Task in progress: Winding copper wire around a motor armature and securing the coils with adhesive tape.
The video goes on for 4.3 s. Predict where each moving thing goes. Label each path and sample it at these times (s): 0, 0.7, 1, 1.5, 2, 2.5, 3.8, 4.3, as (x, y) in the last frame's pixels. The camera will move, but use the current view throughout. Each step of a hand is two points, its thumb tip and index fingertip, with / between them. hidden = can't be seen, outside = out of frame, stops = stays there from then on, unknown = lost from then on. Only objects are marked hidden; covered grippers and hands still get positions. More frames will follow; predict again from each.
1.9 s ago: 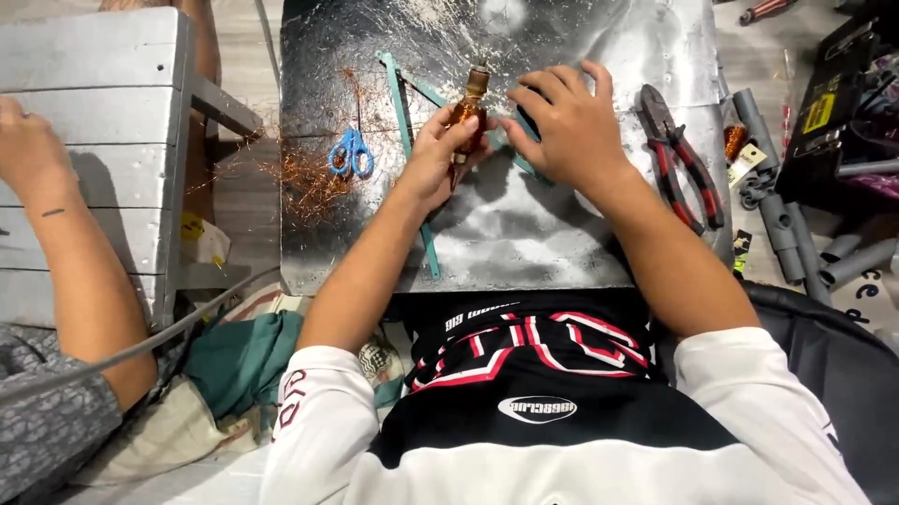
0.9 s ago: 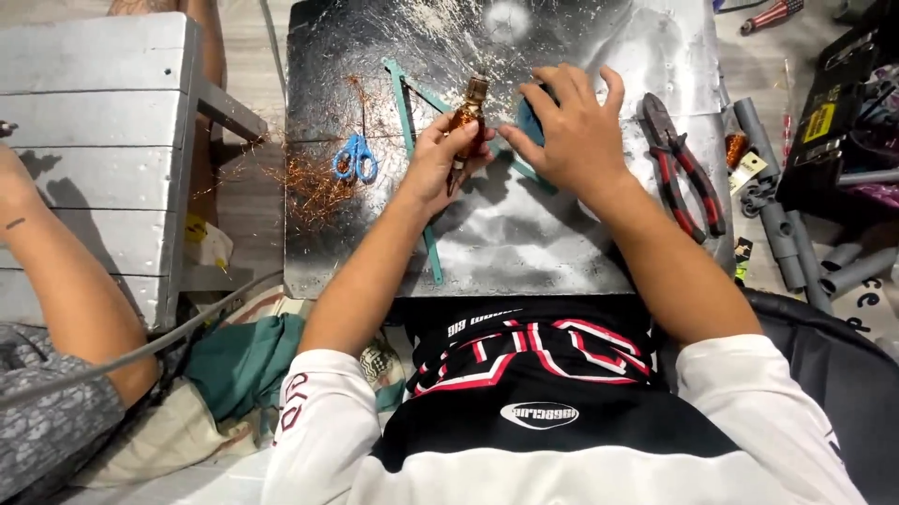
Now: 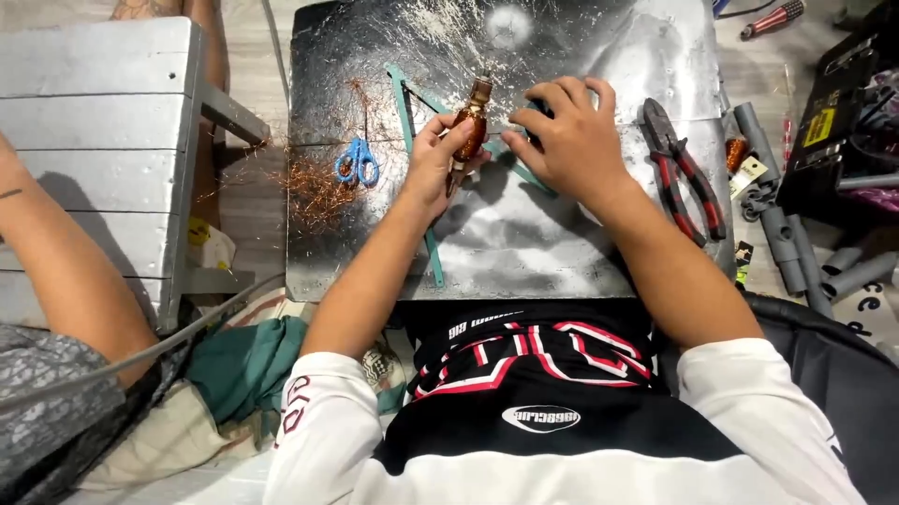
left hand: (468, 126)/(466, 126) (467, 127)/(467, 126) (467, 126)/(466, 125) (460, 118)/(476, 119) (454, 114)/(476, 116) (467, 126)/(467, 117) (450, 119)/(458, 112) (459, 122)/(469, 114)
right hand: (505, 132)/(516, 117) (506, 134)/(515, 117) (506, 134)/(516, 117) (504, 131)/(516, 113) (500, 139)/(524, 94) (521, 134)/(524, 88) (578, 79)/(593, 123) (555, 98)/(571, 112)

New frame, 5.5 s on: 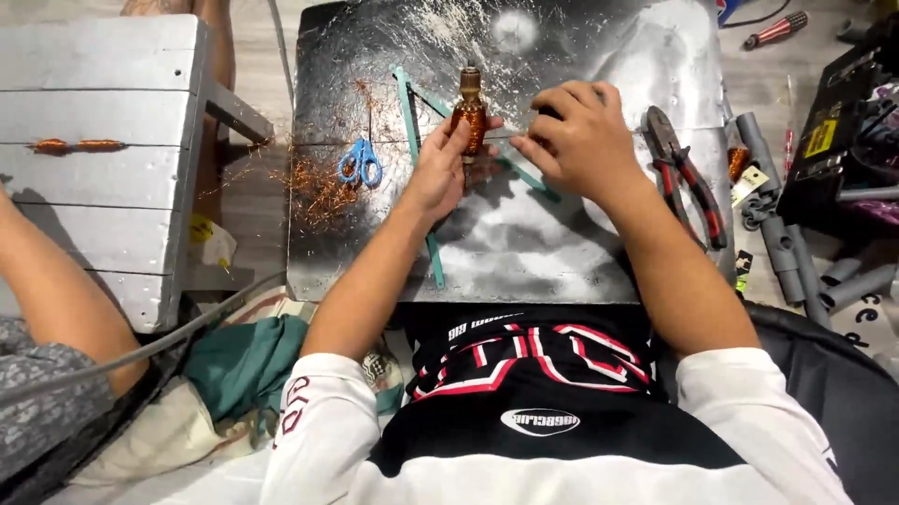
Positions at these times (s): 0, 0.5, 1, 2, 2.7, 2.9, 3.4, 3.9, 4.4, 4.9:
blue spool of copper wire: (573, 123) (574, 115) (599, 112) (594, 122) (597, 122) (598, 121) (599, 119) (600, 120) (599, 119) (605, 125)
left hand: (465, 122)/(484, 112) (451, 115)/(469, 104) (454, 114)/(474, 113) (468, 117)/(479, 113) (465, 119)/(478, 110) (463, 117)/(477, 110) (461, 115)/(475, 109) (461, 113)/(472, 107) (465, 114)/(480, 110) (453, 117)/(466, 113)
right hand: (515, 138)/(538, 138) (535, 127)/(549, 100) (521, 147)/(527, 101) (526, 137)/(532, 133) (529, 135)/(537, 134) (529, 137)/(538, 137) (530, 139)/(540, 136) (531, 137)/(540, 136) (531, 136)/(544, 130) (544, 136)/(552, 113)

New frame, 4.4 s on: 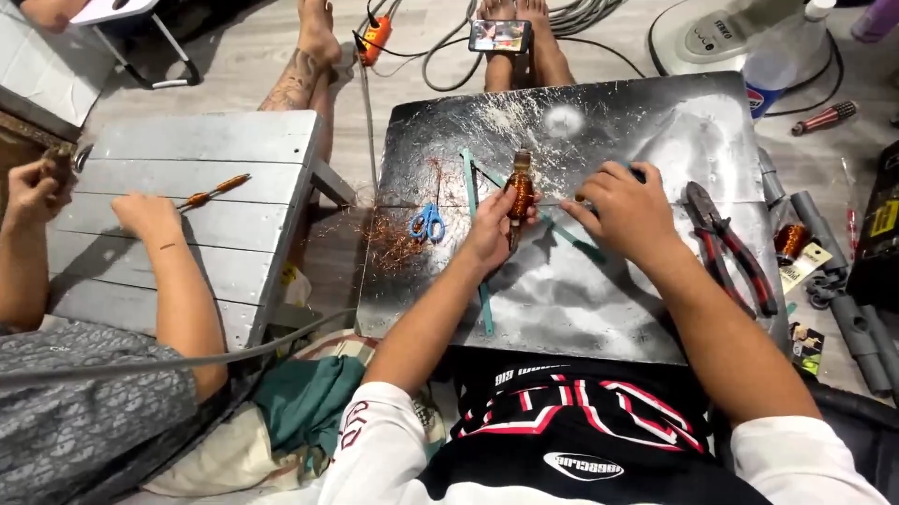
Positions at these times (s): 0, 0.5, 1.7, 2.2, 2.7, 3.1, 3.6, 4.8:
left hand: (511, 186)/(524, 184) (502, 189)/(512, 186) (499, 193)/(512, 188) (501, 195)/(513, 188) (498, 193)/(514, 186) (499, 190)/(515, 184) (493, 185)/(511, 188) (503, 192)/(516, 184)
right hand: (568, 204)/(579, 199) (580, 204)/(586, 186) (558, 204)/(564, 203) (559, 206)/(567, 203) (558, 208)/(565, 203) (557, 207)/(567, 204) (558, 206)/(571, 203) (583, 202)/(602, 182)

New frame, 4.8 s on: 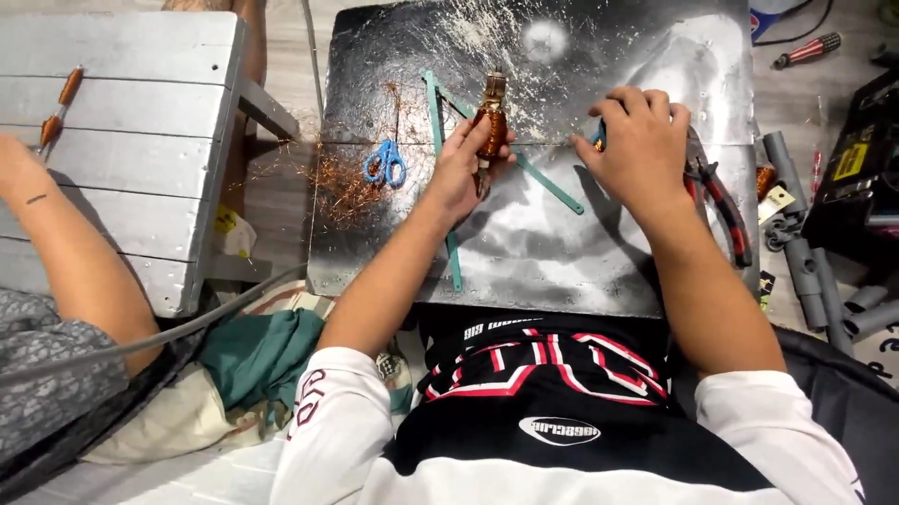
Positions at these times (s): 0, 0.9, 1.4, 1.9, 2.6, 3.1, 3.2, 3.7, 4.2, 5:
left hand: (485, 121)/(499, 111) (468, 110)/(495, 117) (481, 114)/(501, 118) stops
right hand: (575, 137)/(598, 112) (541, 148)/(545, 143) (544, 147)/(550, 140) (535, 153)/(549, 147) stops

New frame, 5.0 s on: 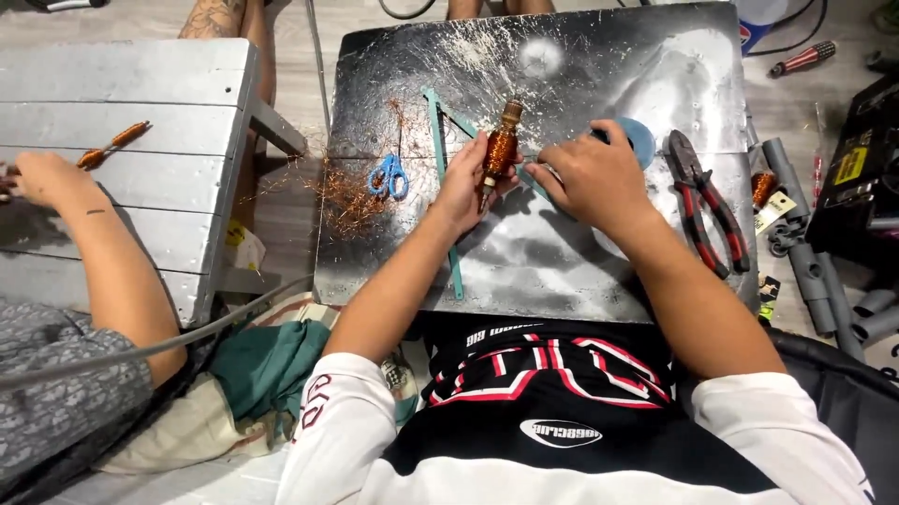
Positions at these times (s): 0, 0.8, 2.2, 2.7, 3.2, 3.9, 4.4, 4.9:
blue spool of copper wire: (624, 146) (624, 147) (602, 150) (598, 149) (592, 152) stops
left hand: (480, 129)/(500, 137) (500, 141)/(498, 146) (493, 138)/(489, 145) (482, 131)/(498, 144) (495, 138)/(508, 137) (493, 139)/(506, 139) (508, 148)/(514, 149) (509, 148)/(511, 144)
right hand: (533, 167)/(547, 162) (534, 166)/(549, 161) (536, 163)/(563, 155) (542, 157)/(564, 151) (540, 159)/(563, 151) (551, 142)/(553, 141) (541, 163)/(549, 155) (545, 160)/(554, 156)

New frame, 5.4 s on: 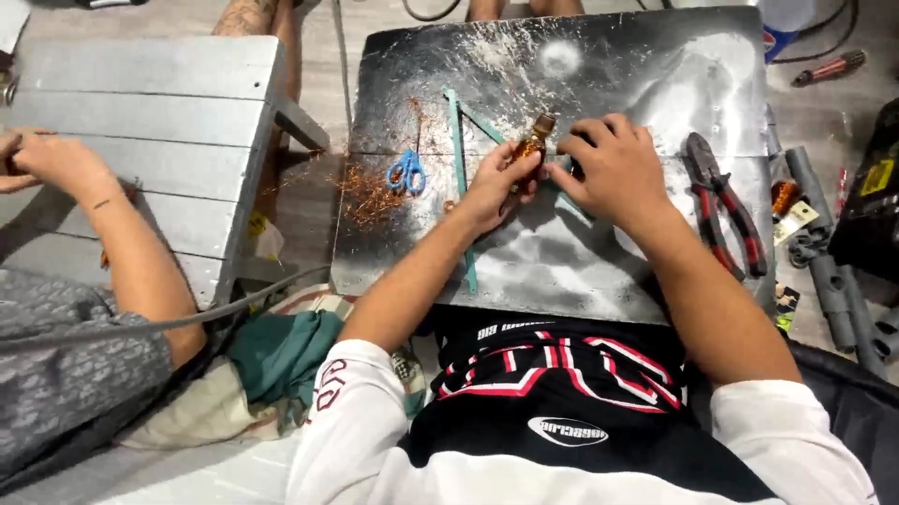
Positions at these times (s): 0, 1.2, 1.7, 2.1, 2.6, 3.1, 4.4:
left hand: (535, 151)/(531, 149) (530, 144)/(522, 145) (523, 145)/(526, 149) (512, 137)/(512, 147) (522, 139)/(528, 148) (514, 135)/(524, 146) (516, 138)/(515, 139)
right hand: (551, 162)/(566, 151) (551, 166)/(590, 120) (550, 161)/(571, 152) (555, 159)/(575, 142) (554, 162)/(576, 145) (554, 161)/(576, 144) (551, 159)/(565, 136)

